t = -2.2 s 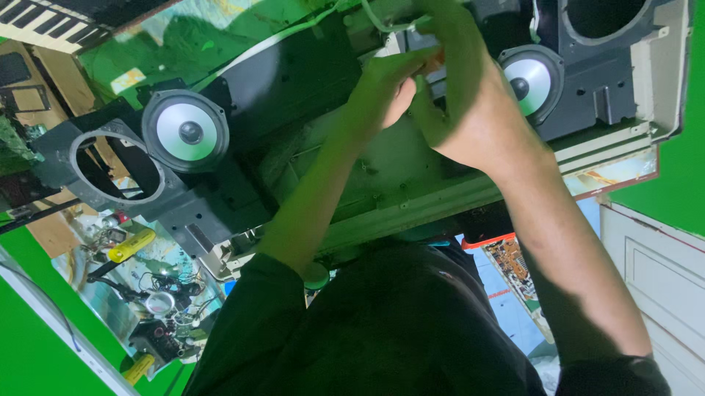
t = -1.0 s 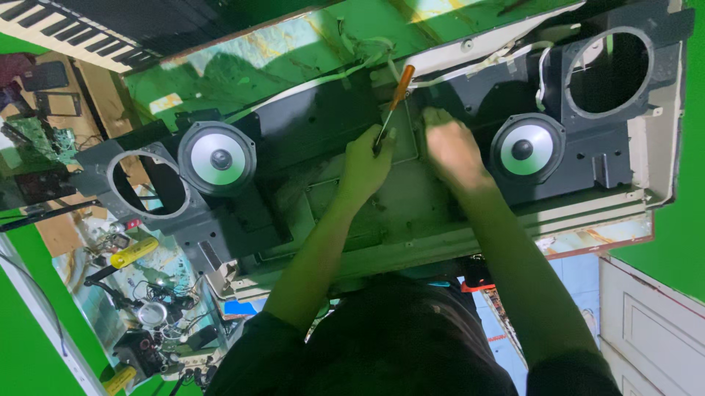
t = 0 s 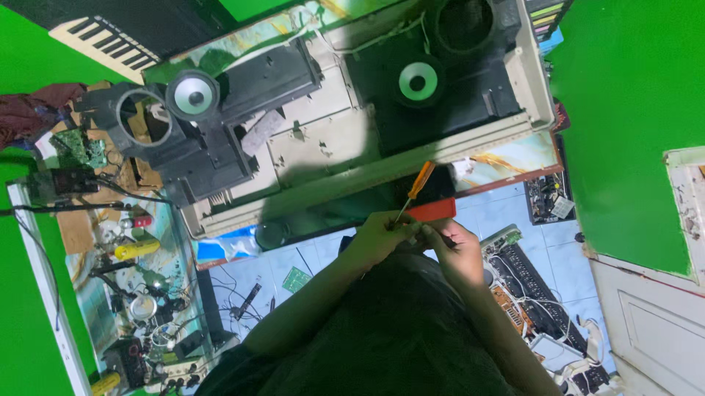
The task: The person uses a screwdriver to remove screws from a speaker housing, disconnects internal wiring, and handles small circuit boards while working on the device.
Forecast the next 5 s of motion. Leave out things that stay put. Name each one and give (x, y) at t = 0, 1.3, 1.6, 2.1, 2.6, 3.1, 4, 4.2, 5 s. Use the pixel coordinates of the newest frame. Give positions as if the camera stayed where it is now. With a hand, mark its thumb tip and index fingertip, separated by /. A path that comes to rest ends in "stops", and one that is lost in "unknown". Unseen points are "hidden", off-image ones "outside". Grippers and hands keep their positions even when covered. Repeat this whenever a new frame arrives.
orange-handled screwdriver: (412, 195) (355, 148) (320, 85) (310, 43) (299, 49) stops
white wrapped speaker cable: (325, 42) (325, 42) (325, 42) (325, 42) (325, 42) (325, 42) (312, 49) stops
left hand: (416, 227)/(417, 229) (360, 171)/(357, 184) (315, 97)/(316, 107) (301, 43)/(298, 31) (297, 38)/(293, 34) stops
right hand: (427, 230)/(428, 234) (418, 178)/(419, 177) (395, 113)/(395, 102) (357, 42)/(350, 20) (361, 51)/(354, 39) (355, 56)/(351, 49) (350, 73)/(346, 56) (343, 70)/(341, 52) (330, 79)/(332, 67)

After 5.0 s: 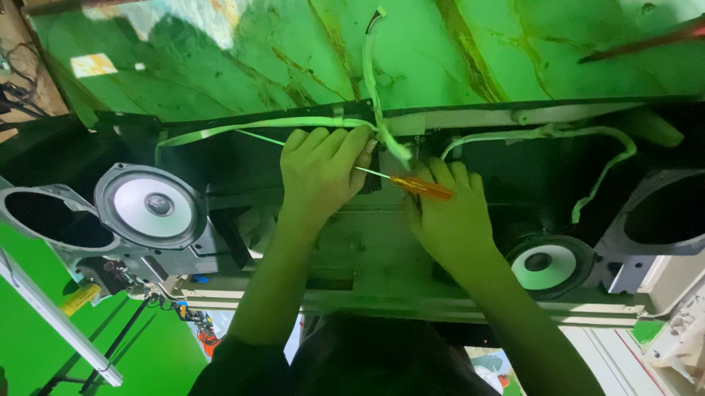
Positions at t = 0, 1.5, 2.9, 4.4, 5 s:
orange-handled screwdriver: (370, 172) (526, 236) (511, 237) (498, 222) (481, 228)
left hand: (369, 140)/(365, 131) (421, 148)/(429, 106) (445, 150)/(421, 96) (451, 188)/(479, 163) (436, 174)/(462, 154)
right hand: (404, 197)/(414, 171) (539, 256)/(557, 240) (515, 255)/(539, 240) (479, 220)/(489, 196) (456, 214)/(492, 209)

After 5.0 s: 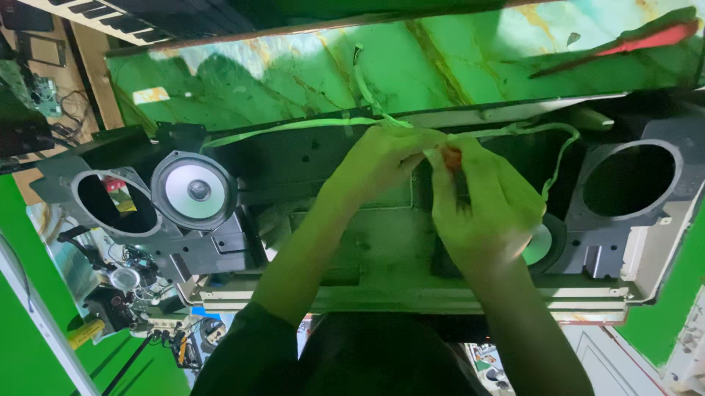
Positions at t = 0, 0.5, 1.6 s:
orange-handled screwdriver: (449, 156) (456, 158) (486, 153)
left hand: (423, 155)/(441, 135) (437, 163)/(452, 149) (454, 148)/(460, 132)
right hand: (433, 151)/(454, 138) (445, 165)/(448, 140) (466, 146)/(486, 128)

